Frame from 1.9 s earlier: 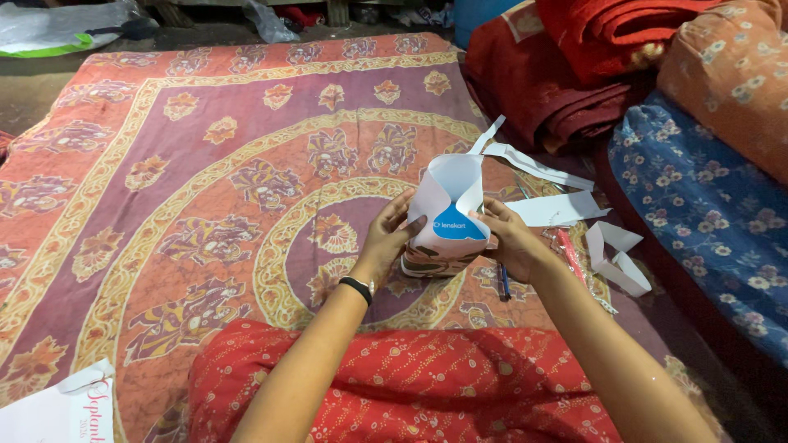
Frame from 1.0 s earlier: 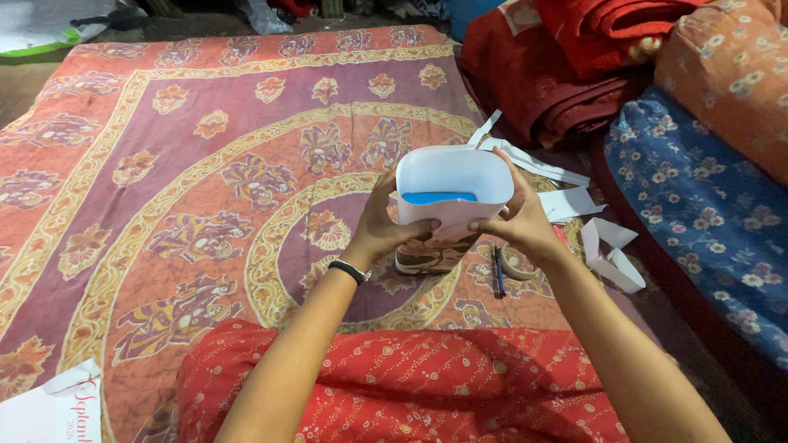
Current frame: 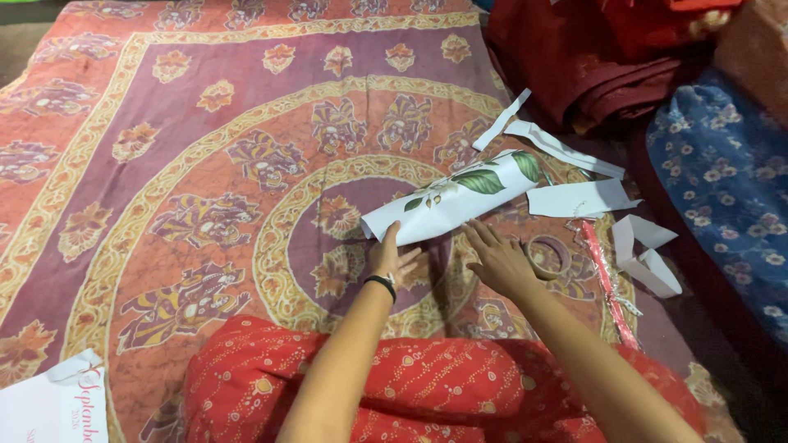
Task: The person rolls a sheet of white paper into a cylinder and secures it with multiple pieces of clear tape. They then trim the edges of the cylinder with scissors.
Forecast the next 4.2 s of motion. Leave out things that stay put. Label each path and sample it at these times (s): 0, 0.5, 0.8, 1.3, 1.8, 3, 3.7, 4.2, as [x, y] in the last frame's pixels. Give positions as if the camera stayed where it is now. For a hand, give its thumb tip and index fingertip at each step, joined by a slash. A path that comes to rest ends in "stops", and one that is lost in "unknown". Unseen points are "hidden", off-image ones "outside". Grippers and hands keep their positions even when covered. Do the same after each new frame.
white floral-print paper cylinder: [453, 201] [446, 213] [456, 208] [460, 216] [456, 208] stops
blue-handled scissors: [516, 264] [507, 252] [519, 251] [476, 274] [436, 283] [411, 291] [405, 289] [402, 282]
left hand: [395, 222]/[393, 232] [389, 248]/[380, 246] [385, 239]/[378, 246] [399, 253]/[395, 252] [402, 242]/[403, 245] [396, 252]/[376, 243] [393, 254]/[359, 245] [390, 254]/[371, 249]
right hand: [471, 269]/[467, 227] [503, 273]/[518, 253] [520, 273]/[527, 242] [475, 279]/[473, 275] [439, 269]/[425, 280] [411, 274]/[404, 289] [406, 273]/[400, 286] [405, 262]/[394, 279]

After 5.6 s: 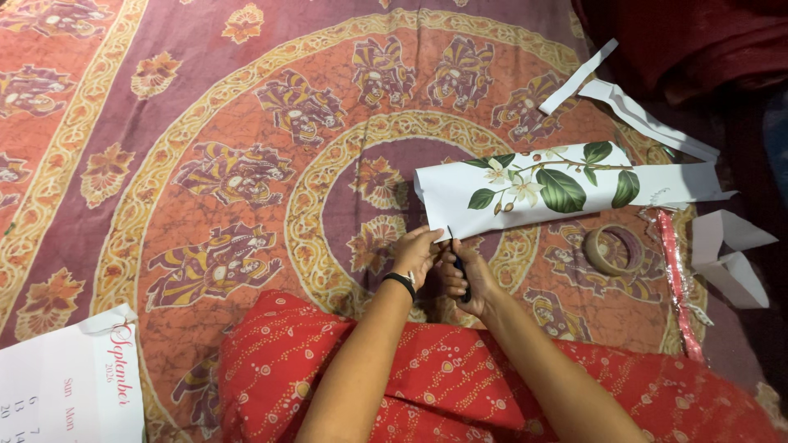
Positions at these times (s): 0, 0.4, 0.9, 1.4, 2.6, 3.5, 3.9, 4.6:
white floral-print paper cylinder: [526, 188] [524, 188] [528, 189] [524, 190] [527, 184] [514, 187] stops
blue-handled scissors: [458, 263] [457, 267] [460, 251] [459, 250] [460, 254] [467, 270] [482, 245] [466, 236]
left hand: [440, 228]/[442, 227] [437, 222]/[437, 224] [441, 226]/[440, 228] [439, 225]/[439, 228] [442, 228]/[443, 232] [438, 226]/[436, 223] [429, 222]/[428, 219] [440, 221]/[440, 222]
right hand: [457, 237]/[453, 259] [457, 245]/[452, 267] [460, 227]/[455, 250] [461, 228]/[452, 248] [459, 231]/[457, 252] [461, 253]/[461, 276] [479, 256]/[486, 254] [465, 252]/[474, 250]

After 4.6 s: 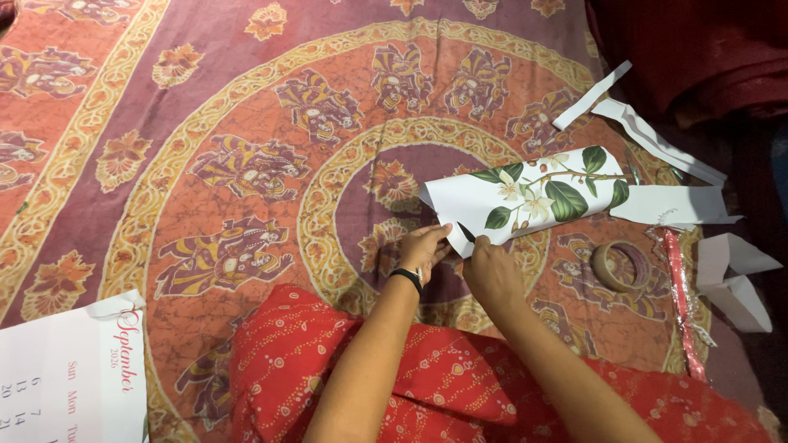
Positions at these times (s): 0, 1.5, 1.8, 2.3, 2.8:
blue-handled scissors: [475, 242] [469, 268] [472, 271] [461, 266] [459, 258]
right hand: [474, 258]/[483, 256] [474, 261]/[468, 271] [477, 265]/[468, 275] [465, 259]/[448, 265] [461, 246]/[448, 257]

